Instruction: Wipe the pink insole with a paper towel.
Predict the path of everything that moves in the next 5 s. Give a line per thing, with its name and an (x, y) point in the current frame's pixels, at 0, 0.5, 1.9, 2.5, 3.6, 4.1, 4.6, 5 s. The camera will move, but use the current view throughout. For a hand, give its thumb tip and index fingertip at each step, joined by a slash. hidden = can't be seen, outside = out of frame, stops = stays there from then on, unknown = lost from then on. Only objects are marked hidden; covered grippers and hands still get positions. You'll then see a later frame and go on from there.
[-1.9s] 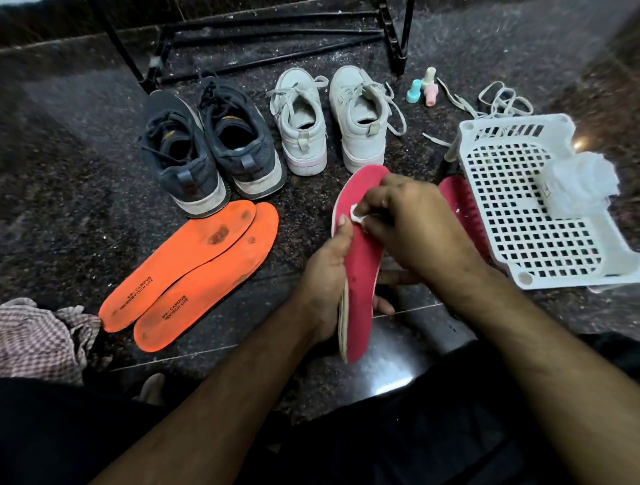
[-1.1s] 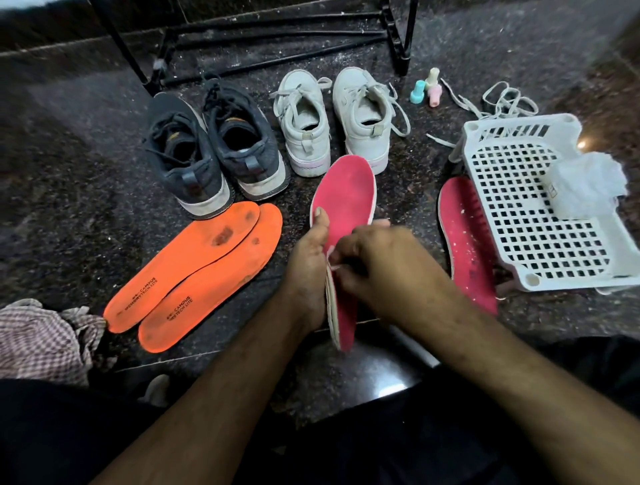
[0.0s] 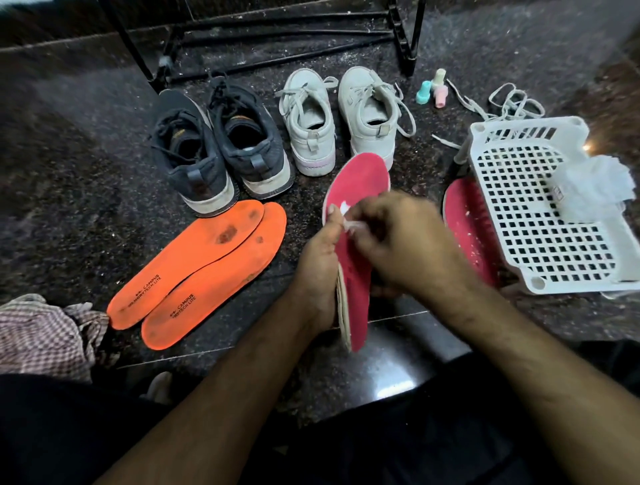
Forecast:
pink insole: (353, 252) (349, 235) (353, 207) (359, 212) (353, 218) (363, 239) (376, 246) (369, 245)
crumpled white paper towel: (349, 217) (355, 211) (355, 198) (352, 240) (353, 231) (366, 209) (399, 186) (378, 212)
left hand: (336, 208)/(388, 220) (336, 203)/(379, 215) (350, 213)/(370, 212) (345, 206)/(380, 225) (350, 206)/(388, 224) (351, 207)/(395, 230) (361, 216)/(403, 247) (357, 211)/(394, 246)
right hand: (355, 227)/(347, 220) (358, 225)/(357, 216) (361, 214)/(356, 200) (356, 239)/(350, 231) (355, 248)/(353, 227) (376, 221)/(375, 211) (411, 190)/(410, 177) (388, 216)/(387, 205)

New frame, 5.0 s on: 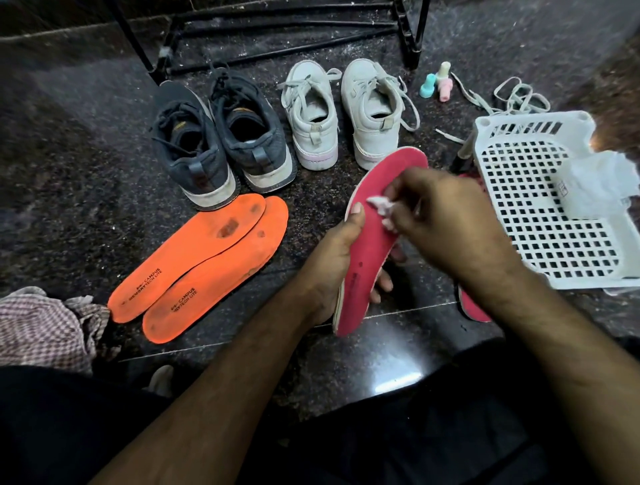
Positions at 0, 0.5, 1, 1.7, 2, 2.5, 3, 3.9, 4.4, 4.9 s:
pink insole: (372, 240) (370, 238) (351, 231) (362, 229) (380, 252) (364, 240) (348, 231) (343, 236) (348, 262) (316, 238)
pink insole with white specks: (472, 300) (472, 300) (472, 300) (472, 300) (472, 300) (472, 300) (472, 300) (472, 300) (471, 248) (448, 248)
crumpled white paper towel: (381, 207) (361, 250) (330, 287) (340, 279) (394, 193) (353, 253) (333, 280) (373, 269) (426, 245) (396, 243)
left hand: (360, 206)/(397, 241) (365, 208)/(397, 240) (332, 192)/(381, 238) (354, 195)/(378, 239) (365, 215)/(411, 251) (352, 205)/(392, 240) (330, 195)/(373, 227) (324, 208)/(334, 211) (351, 239)/(326, 190) (385, 253)/(376, 224)
right hand: (391, 210)/(390, 199) (369, 251)/(369, 242) (337, 299)/(336, 287) (344, 283)/(347, 274) (402, 196)/(409, 188) (356, 257)/(357, 246) (345, 286)/(338, 279) (374, 263)/(373, 261) (426, 238)/(440, 227) (398, 244)/(411, 224)

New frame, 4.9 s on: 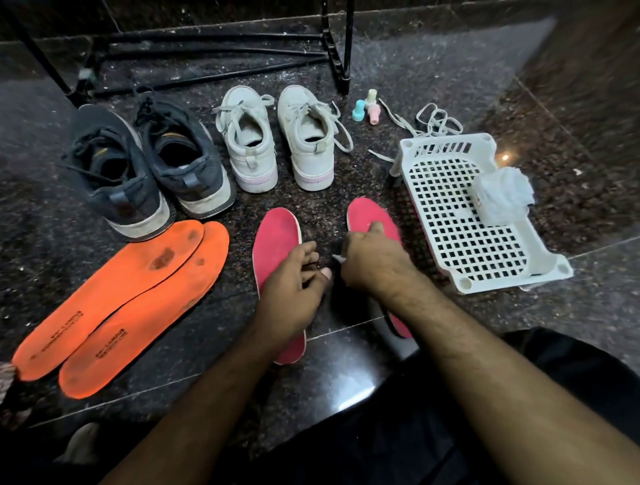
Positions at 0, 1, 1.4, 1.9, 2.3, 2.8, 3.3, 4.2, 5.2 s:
pink insole with white specks: (382, 262) (319, 297) (301, 295) (303, 301) (300, 305) (311, 314) (306, 313) (293, 308) (292, 303)
crumpled white paper towel: (339, 260) (337, 263) (324, 261) (345, 224) (314, 259) (328, 216) (334, 228) (303, 279) (310, 281)
left hand: (328, 271)/(317, 243) (313, 278)/(303, 247) (303, 233)/(335, 255) (275, 221)/(336, 237) (276, 221)/(336, 241) (303, 233)/(360, 263) (294, 230)/(354, 260) (274, 222)/(332, 257) (269, 220)/(325, 250)
right hand: (340, 261)/(352, 240) (330, 258)/(339, 260) (323, 257)/(325, 258) (348, 220)/(342, 213) (316, 253)/(312, 253) (334, 214)/(335, 210) (336, 224)/(337, 221) (305, 267)/(301, 270) (307, 271)/(310, 277)

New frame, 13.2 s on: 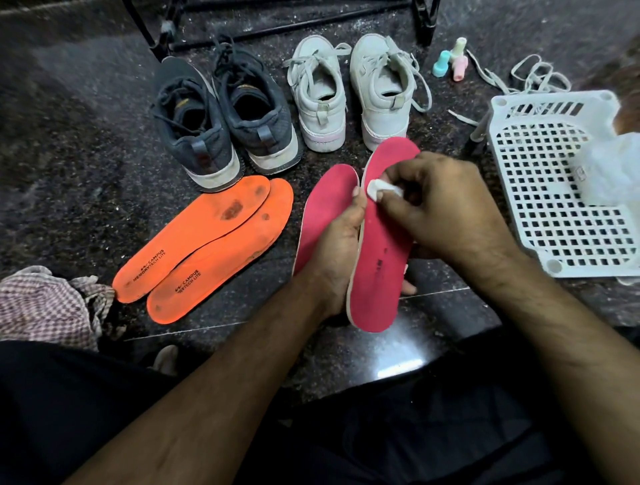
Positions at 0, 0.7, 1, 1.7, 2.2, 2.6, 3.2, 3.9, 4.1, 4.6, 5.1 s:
pink insole with white specks: (384, 236) (365, 222) (377, 223) (367, 214) (373, 219) (370, 222) (365, 223) (359, 220) stops
crumpled white paper towel: (382, 189) (359, 235) (388, 190) (367, 234) (388, 210) (380, 217) (367, 213) (366, 220) (377, 198) (367, 209) (349, 231)
left hand: (359, 195)/(406, 219) (342, 180)/(404, 200) (363, 184)/(399, 202) (347, 181)/(373, 190) (354, 181)/(380, 193) (351, 186)/(383, 201) (347, 184)/(376, 198) (341, 181)/(370, 194) (340, 181)/(368, 191) (339, 179)/(376, 197) (339, 181)/(383, 200)
right hand: (378, 192)/(379, 186) (355, 241)/(349, 229) (382, 193)/(385, 183) (361, 241)/(357, 225) (380, 216)/(382, 200) (373, 224)/(377, 210) (363, 216)/(367, 208) (365, 223)/(368, 220) (367, 202)/(375, 198) (362, 212)/(368, 203) (343, 241)/(342, 225)

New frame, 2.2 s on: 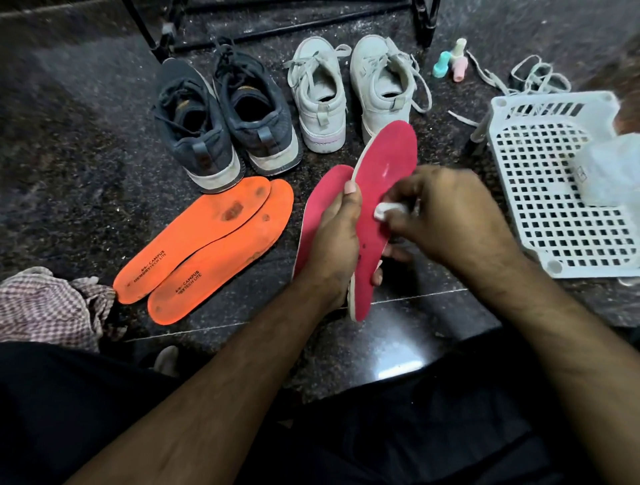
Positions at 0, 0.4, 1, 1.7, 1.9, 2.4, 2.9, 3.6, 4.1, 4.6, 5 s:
pink insole with white specks: (373, 220) (370, 223) (365, 224) (359, 220) (362, 220) (360, 219) (359, 217) (372, 226) (361, 221) (363, 218) (366, 222)
crumpled white paper towel: (388, 211) (380, 218) (367, 214) (366, 220) (377, 199) (367, 210) (349, 232) (390, 189) (354, 214) (354, 216) (362, 206)
left hand: (354, 182)/(380, 194) (352, 186)/(383, 202) (347, 185)/(376, 199) (341, 182)/(371, 195) (340, 182)/(368, 192) (339, 180)/(376, 197) (339, 182)/(384, 201) (357, 179)/(389, 203) (346, 175)/(392, 200) (341, 180)/(392, 209) (349, 179)/(398, 220)
right hand: (380, 216)/(382, 201) (373, 224)/(377, 211) (363, 217)/(367, 208) (366, 223)/(368, 220) (367, 203)/(375, 199) (362, 213)/(368, 203) (343, 241)/(342, 225) (388, 185)/(395, 176) (352, 215)/(358, 207) (354, 215)/(358, 207) (363, 203)/(366, 195)

